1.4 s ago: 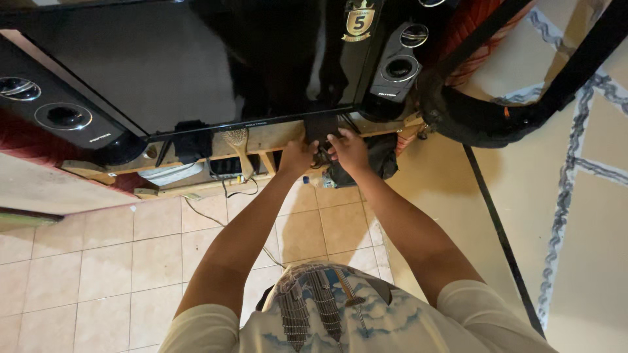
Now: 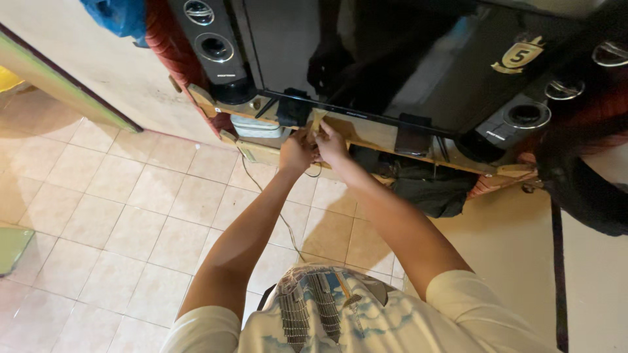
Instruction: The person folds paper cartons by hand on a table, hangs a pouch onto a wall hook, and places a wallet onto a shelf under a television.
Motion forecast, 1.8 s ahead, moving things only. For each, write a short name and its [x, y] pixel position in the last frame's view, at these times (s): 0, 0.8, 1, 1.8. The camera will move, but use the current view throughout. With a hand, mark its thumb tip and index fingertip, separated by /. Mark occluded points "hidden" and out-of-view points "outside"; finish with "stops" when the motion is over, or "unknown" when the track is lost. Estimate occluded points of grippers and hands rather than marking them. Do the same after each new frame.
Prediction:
left hand: [318, 147]/[310, 124] [124, 187]/[124, 196] [32, 242]/[37, 225] outside
right hand: [315, 134]/[320, 119] [213, 174]/[214, 164] [133, 186]/[137, 169] outside

